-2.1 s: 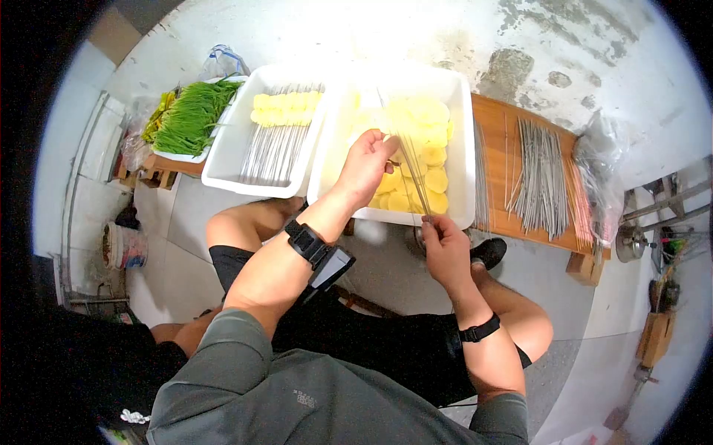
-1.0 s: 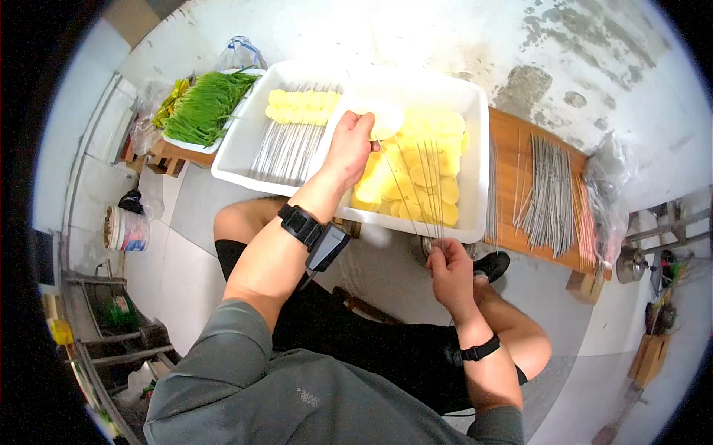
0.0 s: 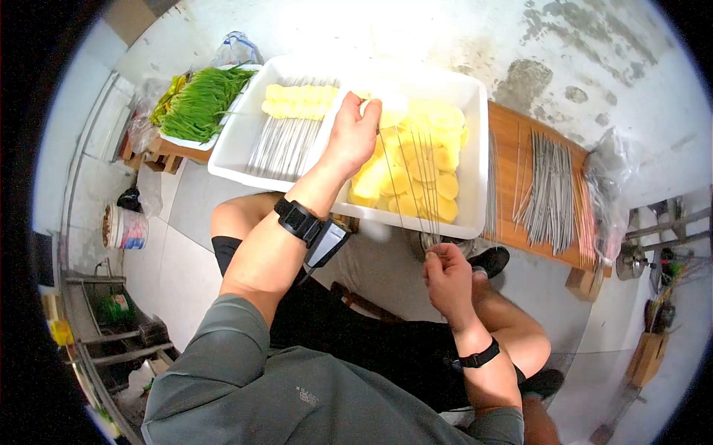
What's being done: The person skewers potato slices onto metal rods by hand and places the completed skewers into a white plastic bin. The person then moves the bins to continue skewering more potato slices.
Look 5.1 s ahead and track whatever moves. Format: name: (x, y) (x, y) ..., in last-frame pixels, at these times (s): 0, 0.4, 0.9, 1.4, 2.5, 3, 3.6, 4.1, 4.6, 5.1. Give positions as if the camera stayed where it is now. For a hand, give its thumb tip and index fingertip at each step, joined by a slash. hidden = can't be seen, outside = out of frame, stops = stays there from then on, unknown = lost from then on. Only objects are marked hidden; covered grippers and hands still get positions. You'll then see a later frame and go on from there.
bunch of bare metal skewers: (429, 206) (431, 207) (427, 203) (431, 202) (430, 202) (431, 204) (437, 205) (436, 205) (443, 202) (440, 200)
double skewer with potato slices: (387, 109) (387, 109) (393, 113) (392, 114) (388, 119) (391, 122) (393, 111) (390, 109) (401, 110) (404, 111)
left hand: (378, 99)/(378, 95) (375, 100)/(373, 97) (386, 102)/(391, 96) (386, 99)/(396, 91) (385, 105)/(395, 96) (387, 107)/(396, 98) (401, 113)/(408, 99) (399, 111)/(407, 94) (412, 127)/(419, 109) (395, 95)/(413, 99)
right hand: (429, 251)/(428, 251) (427, 249)/(425, 250) (423, 245)/(423, 242) (427, 237)/(427, 237) (428, 237)/(428, 240) (429, 237)/(427, 242) (436, 233)/(433, 239) (434, 236)/(432, 243) (440, 232)/(437, 240) (437, 232)/(435, 236)

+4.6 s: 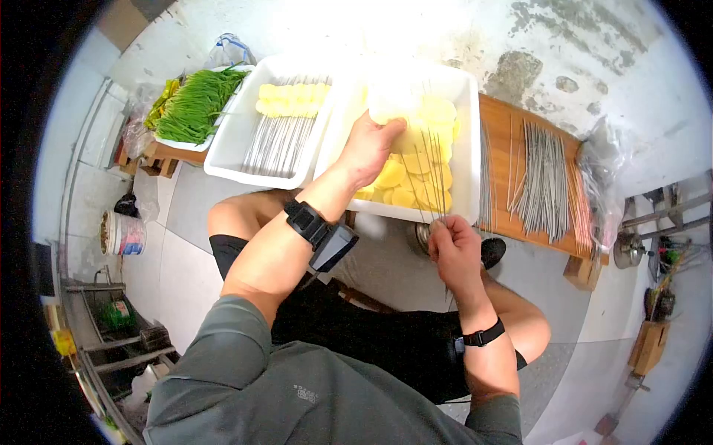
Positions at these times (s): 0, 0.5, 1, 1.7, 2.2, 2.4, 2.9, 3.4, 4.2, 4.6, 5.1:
bunch of bare metal skewers: (437, 191) (434, 189) (431, 187) (435, 182) (444, 175) (438, 163) (432, 158) (425, 159) stops
double skewer with potato slices: (392, 102) (395, 103) (397, 112) (398, 122) (275, 59) (297, 72) (325, 95) stops
left hand: (403, 119)/(409, 101) (386, 88)/(403, 92) (386, 98)/(399, 102) (416, 152)/(419, 154) (284, 62)/(284, 66) (301, 77)/(298, 79) (318, 100)/(313, 99) (327, 112)/(322, 115) (317, 120)/(313, 123) (325, 106)/(323, 84) (329, 105)/(322, 81)
right hand: (435, 221)/(432, 229) (432, 221)/(430, 225) (428, 217)/(425, 222) (429, 211)/(425, 217) (438, 193)/(435, 202) (434, 181)/(431, 188) (428, 177)/(423, 186) (420, 180)/(417, 188) stops

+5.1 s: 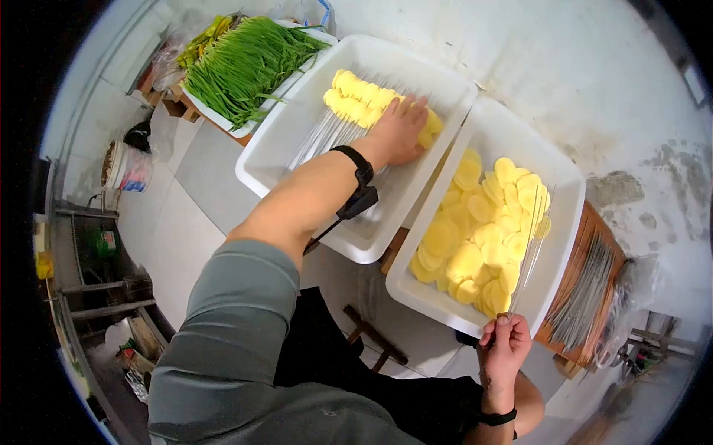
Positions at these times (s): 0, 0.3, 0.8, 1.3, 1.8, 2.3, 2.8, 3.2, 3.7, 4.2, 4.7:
left hand: (425, 142)/(427, 105) (418, 142)/(426, 104) (418, 134)/(421, 95) (416, 139)/(424, 104) (422, 138)/(419, 100) (400, 105)/(369, 72) (412, 111)/(391, 75) (426, 119)/(395, 82) (403, 112)/(387, 79) (431, 131)/(435, 108) (423, 129)/(429, 101)

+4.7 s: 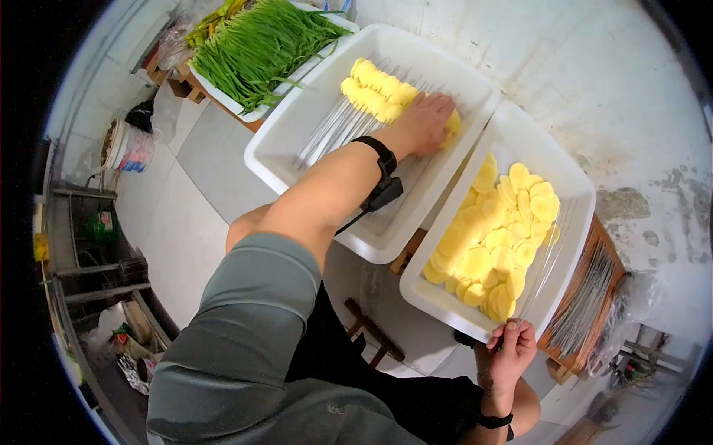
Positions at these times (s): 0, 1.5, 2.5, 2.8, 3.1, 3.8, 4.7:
white plastic bin of loose potato slices: (500, 226) (500, 226) (500, 226) (500, 226) (500, 226) (500, 226) (514, 244)
bunch of bare metal skewers: (531, 296) (532, 285) (557, 318) (554, 319) (553, 319) (546, 336) hidden
double skewer with potato slices: hidden (543, 173) (558, 274) (553, 276) (552, 277) (552, 293) hidden
left hand: (444, 128)/(452, 99) (527, 139)/(515, 139) (447, 121)/(449, 96) (448, 125)/(449, 94) (451, 128)/(452, 93) (362, 95)/(363, 101) (433, 277)/(435, 254)
right hand: (514, 319)/(509, 327) (515, 305)/(505, 304) (536, 326)/(536, 323) (533, 328)/(533, 325) (530, 329)/(531, 326) (525, 341)/(526, 338) unknown

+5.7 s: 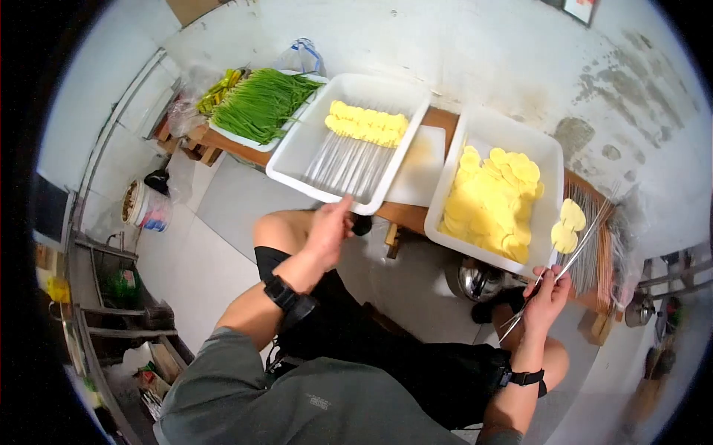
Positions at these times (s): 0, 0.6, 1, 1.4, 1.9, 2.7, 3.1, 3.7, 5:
white plastic bin of finished skewers: (351, 142) (347, 142) (353, 159) (404, 196) (430, 211) (455, 206) (459, 198) (357, 132) (372, 148)
bunch of bare metal skewers: (567, 265) (544, 243) (555, 247) (579, 238) (569, 279) (571, 289) (547, 277) (542, 298) (465, 230)
double skewer with potato slices: (568, 226) (536, 208) (549, 210) (564, 201) (561, 256) (564, 270) (556, 260) (555, 252) (440, 200)
left hand: (347, 195)/(349, 207) (319, 180)/(322, 181) (279, 208)/(283, 196) (282, 200)/(297, 192) (351, 131)/(353, 132) (414, 242)/(409, 237) (405, 220)/(407, 211) (287, 143)/(295, 138) (440, 253)/(442, 255)
right hand: (550, 270)/(552, 265) (526, 253)/(525, 248) (538, 255)/(536, 251) (558, 250)/(556, 246) (524, 295)/(526, 295) (523, 297)/(525, 297) (505, 300)/(509, 298) (520, 302)/(522, 299) (448, 256)/(445, 253)

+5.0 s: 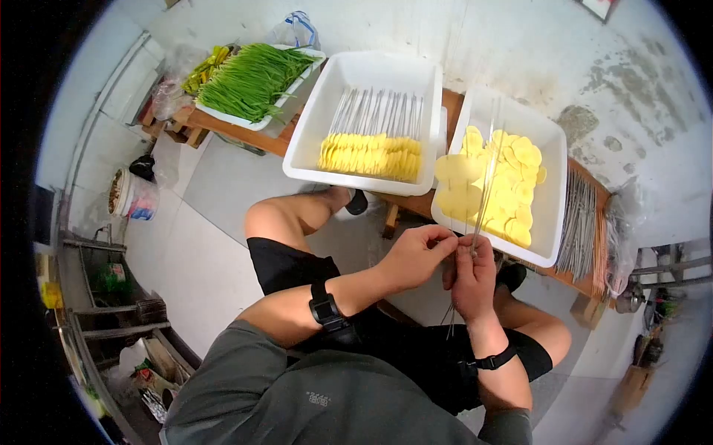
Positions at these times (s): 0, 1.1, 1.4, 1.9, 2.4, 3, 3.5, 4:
bunch of bare metal skewers: (480, 217) (546, 224) (534, 210) (537, 212) (535, 214) stops
double skewer with potato slices: (455, 185) (348, 78) (343, 90) (349, 95) (351, 94) (342, 95) (349, 97) (355, 96)
left hand: (454, 241)/(454, 242) (342, 91)/(342, 94) (337, 106)/(336, 105) (340, 109)/(331, 110) (348, 132)/(330, 120) (321, 134)/(316, 137) (331, 125)/(328, 123) (349, 112)/(343, 114)
right hand: (462, 244)/(458, 241) (528, 244)/(523, 241) (519, 237)/(515, 236) (522, 241)/(517, 239) (520, 244)/(516, 241) stops

